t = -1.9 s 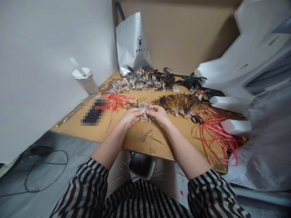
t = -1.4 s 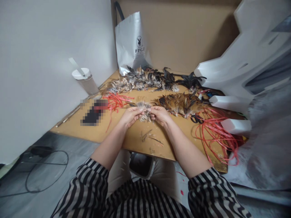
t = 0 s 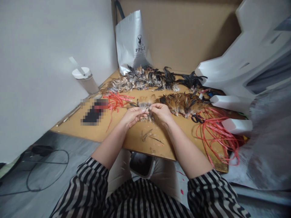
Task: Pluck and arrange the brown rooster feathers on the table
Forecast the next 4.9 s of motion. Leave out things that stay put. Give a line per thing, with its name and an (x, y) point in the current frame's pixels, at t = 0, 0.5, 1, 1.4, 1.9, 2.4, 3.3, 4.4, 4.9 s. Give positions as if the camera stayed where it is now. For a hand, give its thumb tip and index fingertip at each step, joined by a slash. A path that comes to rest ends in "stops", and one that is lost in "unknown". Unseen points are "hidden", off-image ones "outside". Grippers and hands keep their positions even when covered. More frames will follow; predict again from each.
small bunch of brown rooster feathers: (144, 105) (145, 106) (144, 106) (144, 106) (145, 106) (146, 106) (147, 107) (137, 102) (139, 103)
left hand: (145, 111)/(147, 111) (147, 112)/(147, 113) (146, 110)/(146, 111) (146, 110)/(146, 111) (147, 111)/(147, 112) (147, 112)/(147, 113) (149, 114)/(150, 115) (141, 106)/(142, 106) (142, 107)/(143, 107)

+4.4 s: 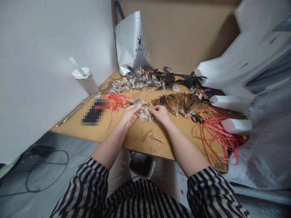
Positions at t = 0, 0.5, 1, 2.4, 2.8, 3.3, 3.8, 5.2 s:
small bunch of brown rooster feathers: (137, 102) (139, 103) (143, 106) (145, 106) (144, 105) (139, 103) (141, 105) (145, 105)
left hand: (141, 106)/(142, 106) (142, 107)/(143, 107) (146, 111)/(147, 111) (147, 112)/(148, 112) (146, 109)/(146, 111) (142, 107)/(142, 107) (144, 108)/(144, 108) (146, 111)/(147, 111)
right hand: (149, 110)/(151, 112) (152, 107)/(153, 108) (150, 105)/(152, 106) (147, 108)/(149, 108) (148, 107)/(149, 108) (151, 113)/(151, 114) (151, 108)/(152, 109) (148, 107)/(151, 109)

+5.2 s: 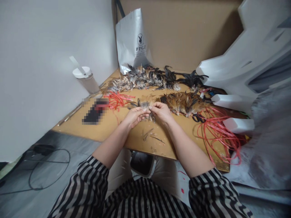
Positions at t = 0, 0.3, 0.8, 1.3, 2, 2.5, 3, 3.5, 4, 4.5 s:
small bunch of brown rooster feathers: (145, 104) (145, 105) (147, 105) (147, 105) (137, 104) (139, 103) (140, 103) (141, 105) stops
left hand: (147, 110)/(148, 110) (148, 111)/(148, 112) (149, 112)/(149, 113) (149, 111)/(149, 113) (141, 109)/(142, 108) (141, 110)/(142, 109) (142, 111)/(142, 110) (142, 112)/(143, 111) stops

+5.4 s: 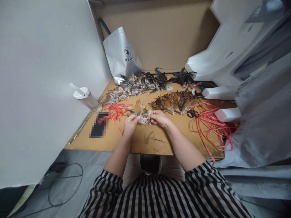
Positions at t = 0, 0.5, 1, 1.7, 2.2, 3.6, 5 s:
small bunch of brown rooster feathers: (138, 112) (140, 115) (129, 111) (138, 112) (140, 113) (141, 113) (134, 113)
left hand: (140, 118)/(140, 118) (142, 118)/(142, 120) (133, 114)/(133, 114) (141, 118)/(142, 117) (142, 118)/(143, 117) (143, 119)/(144, 119) (137, 117)/(138, 117)
right hand: (147, 116)/(150, 117) (143, 123)/(147, 124) (147, 116)/(149, 118) (148, 111)/(151, 114) (145, 114)/(146, 116) (142, 116)/(144, 116) (149, 115)/(149, 116)

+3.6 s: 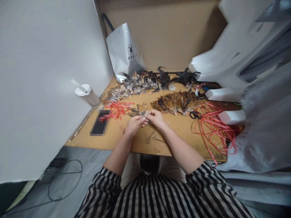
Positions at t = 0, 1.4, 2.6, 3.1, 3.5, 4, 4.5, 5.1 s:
small bunch of brown rooster feathers: (143, 112) (136, 112) (139, 113) (140, 113) (140, 113) (140, 113) (135, 113) (134, 112)
left hand: (145, 118)/(146, 119) (139, 116)/(139, 116) (143, 118)/(144, 118) (144, 119)/(145, 121) (144, 120)/(145, 121) (144, 120)/(145, 121) (139, 117)/(140, 117) (139, 117)/(139, 117)
right hand: (145, 115)/(146, 116) (151, 115)/(150, 115) (143, 116)/(145, 117) (144, 116)/(146, 117) (144, 116)/(145, 118) (144, 117)/(145, 117) (150, 115)/(150, 115) (150, 118)/(149, 119)

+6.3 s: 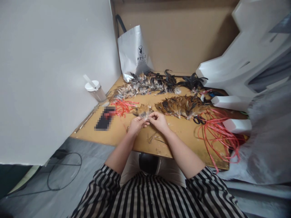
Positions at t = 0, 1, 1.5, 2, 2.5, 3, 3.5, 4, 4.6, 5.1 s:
small bunch of brown rooster feathers: (144, 113) (143, 113) (144, 114) (145, 114) (146, 114) (147, 114) (147, 115) (131, 113) (133, 114) (137, 114)
left hand: (148, 119)/(148, 119) (148, 119)/(148, 119) (149, 120)/(149, 121) (149, 121)/(150, 122) (150, 122)/(151, 123) (150, 122)/(149, 126) (150, 124)/(150, 126) (136, 116)/(137, 115) (138, 117)/(138, 116) (141, 118)/(142, 117)

